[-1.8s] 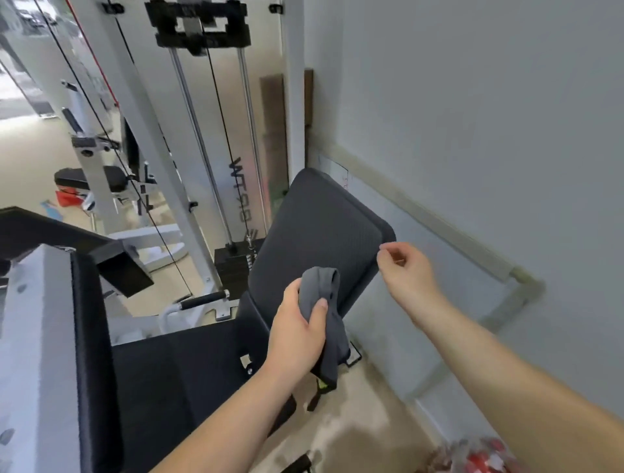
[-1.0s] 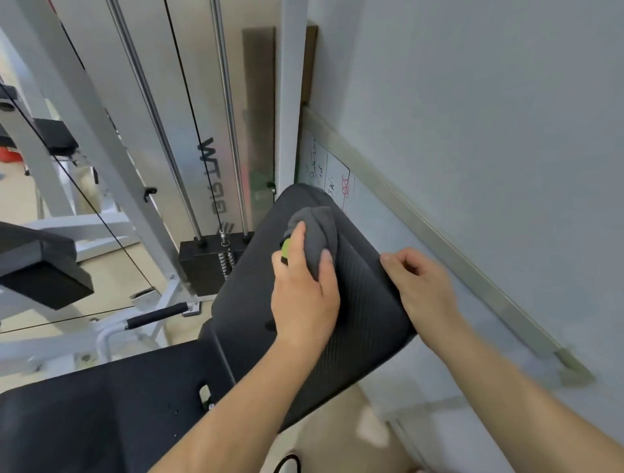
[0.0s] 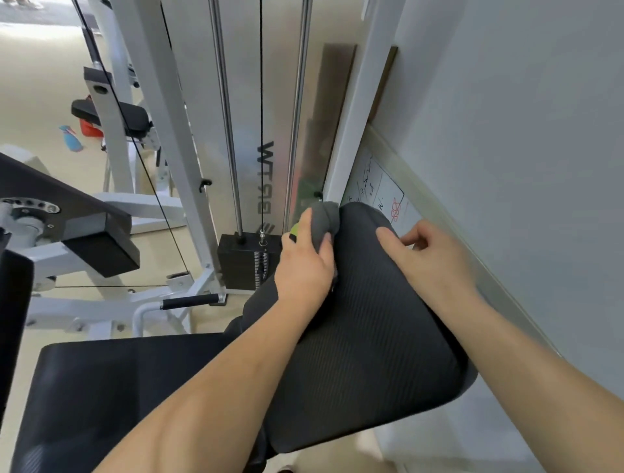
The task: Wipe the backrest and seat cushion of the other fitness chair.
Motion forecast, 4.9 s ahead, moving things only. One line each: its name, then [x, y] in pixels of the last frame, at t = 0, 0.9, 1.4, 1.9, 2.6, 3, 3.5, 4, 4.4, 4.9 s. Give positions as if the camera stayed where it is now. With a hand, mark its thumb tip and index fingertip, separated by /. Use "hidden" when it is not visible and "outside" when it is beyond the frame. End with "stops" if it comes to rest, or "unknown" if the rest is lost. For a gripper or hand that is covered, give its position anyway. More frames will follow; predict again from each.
gray and green towel: [321, 228] [333, 328] [392, 375] [466, 336] [409, 312] [491, 351] [481, 442] [449, 439] [342, 452] [305, 454]
left hand: [327, 234]/[307, 207] [344, 329]/[315, 301] [405, 401]/[387, 348] [472, 363]/[482, 313] [451, 276]/[444, 258] [489, 358]/[479, 333] outside/[499, 438] [397, 396]/[428, 341] [338, 414]/[360, 371] [261, 448]/[283, 402]
right hand: [386, 229]/[406, 251] [380, 232]/[404, 254] [440, 301]/[443, 339] [508, 280]/[463, 312] [480, 300]/[453, 309] [503, 362]/[475, 368] [516, 433]/[485, 424] [486, 403]/[494, 411] [359, 441]/[359, 431] [328, 452]/[329, 443]

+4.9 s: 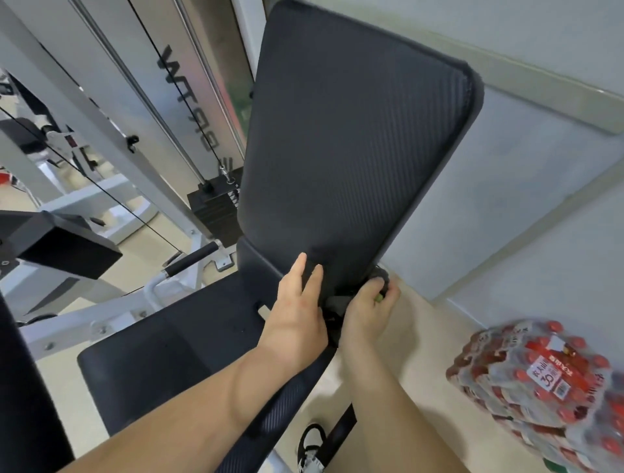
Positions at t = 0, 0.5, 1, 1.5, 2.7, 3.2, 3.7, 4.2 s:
gray and green towel: [359, 295] [363, 279] [344, 281] [297, 170] [277, 127] [259, 136] [260, 69] [244, 161]
left hand: [316, 306]/[315, 262] [321, 304]/[325, 257] [361, 315]/[332, 243] [298, 173]/[265, 165] [279, 126]/[254, 127] [248, 127]/[234, 131] [260, 35]/[261, 30] [248, 131]/[253, 127]
right hand: [378, 280]/[375, 276] [397, 251]/[395, 248] [361, 240]/[341, 249] [345, 90]/[339, 84] [260, 63]/[262, 46] [259, 36]/[268, 33] [250, 31]/[264, 31] [248, 123]/[253, 117]

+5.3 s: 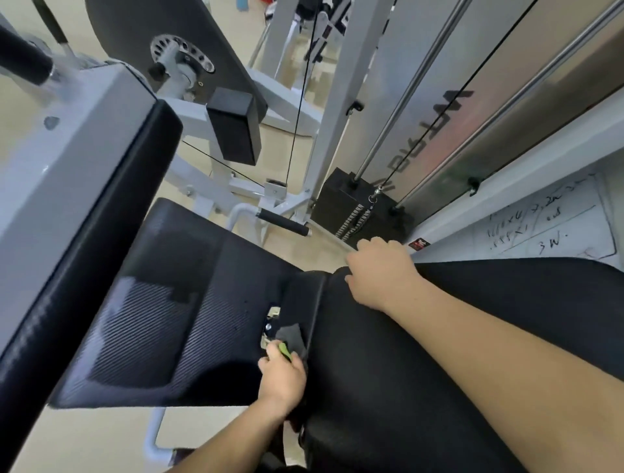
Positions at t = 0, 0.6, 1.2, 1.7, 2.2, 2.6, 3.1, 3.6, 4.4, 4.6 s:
gray and green towel: [290, 344] [288, 367] [320, 275] [292, 313] [271, 324] [284, 412] [288, 351] [154, 348] [240, 390] [242, 393]
left hand: [293, 353]/[280, 345] [287, 369]/[280, 349] [323, 287]/[320, 269] [296, 320]/[288, 307] [273, 332]/[266, 323] [288, 412]/[283, 392] [297, 364]/[292, 340] [149, 374]/[154, 349] [225, 412]/[245, 385] [222, 407]/[246, 381]
right hand: [348, 277]/[356, 265] [341, 329]/[343, 325] [332, 301]/[336, 303] [319, 321]/[321, 328] [316, 315]/[316, 325] [295, 365]/[299, 361] [293, 372]/[298, 368] [263, 396]/[265, 385] [265, 383]/[264, 376] [266, 383]/[268, 377]

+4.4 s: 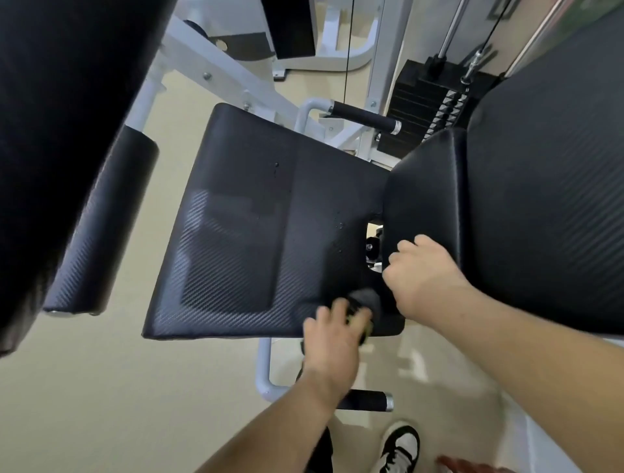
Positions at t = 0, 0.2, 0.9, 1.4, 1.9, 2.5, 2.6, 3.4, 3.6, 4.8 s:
gray and green towel: [359, 311] [364, 313] [355, 257] [366, 238] [303, 234] [316, 143] [359, 174] [343, 200] [326, 165] [345, 168]
left hand: [347, 339]/[364, 304] [342, 332]/[366, 298] [337, 278]/[361, 251] [356, 259]/[375, 233] [305, 256]/[297, 223] [314, 161]/[317, 134] [353, 195]/[361, 165] [338, 211]/[341, 187] [315, 180]/[328, 150] [392, 158]/[392, 163]
right hand: [401, 285]/[393, 280] [401, 285]/[399, 281] [404, 204]/[405, 191] [403, 199]/[403, 194] [402, 204]/[404, 199] [405, 148]/[408, 141] [403, 145]/[411, 140] [402, 150]/[400, 150] [398, 151]/[402, 149] [407, 136]/[405, 137]

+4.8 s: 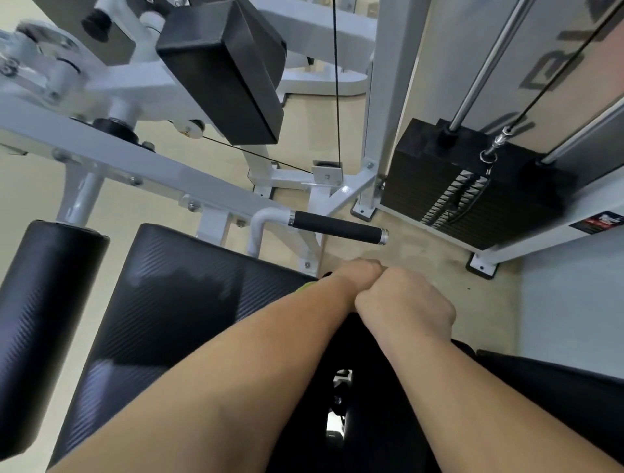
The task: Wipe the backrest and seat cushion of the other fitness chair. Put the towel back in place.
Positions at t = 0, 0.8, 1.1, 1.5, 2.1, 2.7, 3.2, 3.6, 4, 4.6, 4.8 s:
gray and green towel: [314, 284] [204, 445] [112, 420] [112, 414] [111, 389] [123, 336] outside [104, 427] outside outside outside
left hand: [374, 278]/[376, 277] [205, 469]/[197, 429] [95, 434]/[101, 385] [73, 412]/[95, 371] [89, 378]/[84, 333] [119, 324]/[107, 284] outside [113, 442]/[110, 406] outside outside outside
right hand: [380, 295]/[379, 290] [294, 354]/[303, 359] [159, 431]/[169, 400] [156, 447]/[177, 391] [142, 463]/[180, 405] [155, 445]/[179, 388] outside outside outside outside outside

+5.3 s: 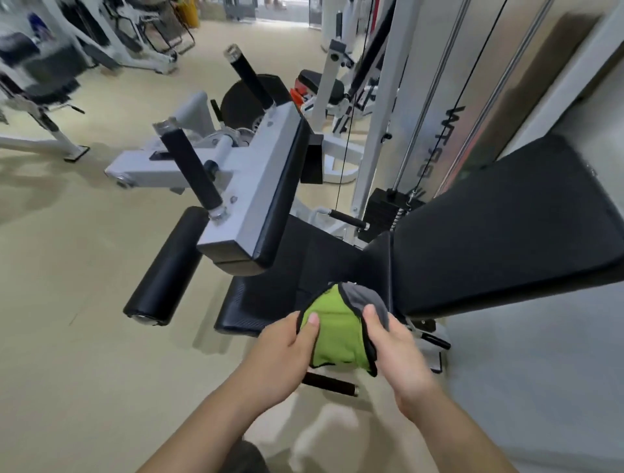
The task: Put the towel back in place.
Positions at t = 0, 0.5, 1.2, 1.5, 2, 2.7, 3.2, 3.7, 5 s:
gray and green towel: [341, 327] [215, 323] [178, 342] [60, 309] [59, 205] [57, 143] [63, 97] [77, 82] [106, 36]
left hand: [315, 310]/[323, 332] [209, 355]/[230, 340] [154, 282]/[155, 283] [104, 246]/[100, 249] [49, 229]/[22, 214] [46, 109]/[35, 121] [92, 53]/[90, 68] [119, 65]/[120, 38] outside
right hand: [364, 302]/[347, 303] [231, 300]/[235, 295] [211, 304]/[213, 300] [87, 280]/[122, 267] [77, 154]/[118, 165] [97, 121]/[118, 123] [62, 65]/[76, 64] [49, 38]/[70, 51] [74, 9]/[82, 22]

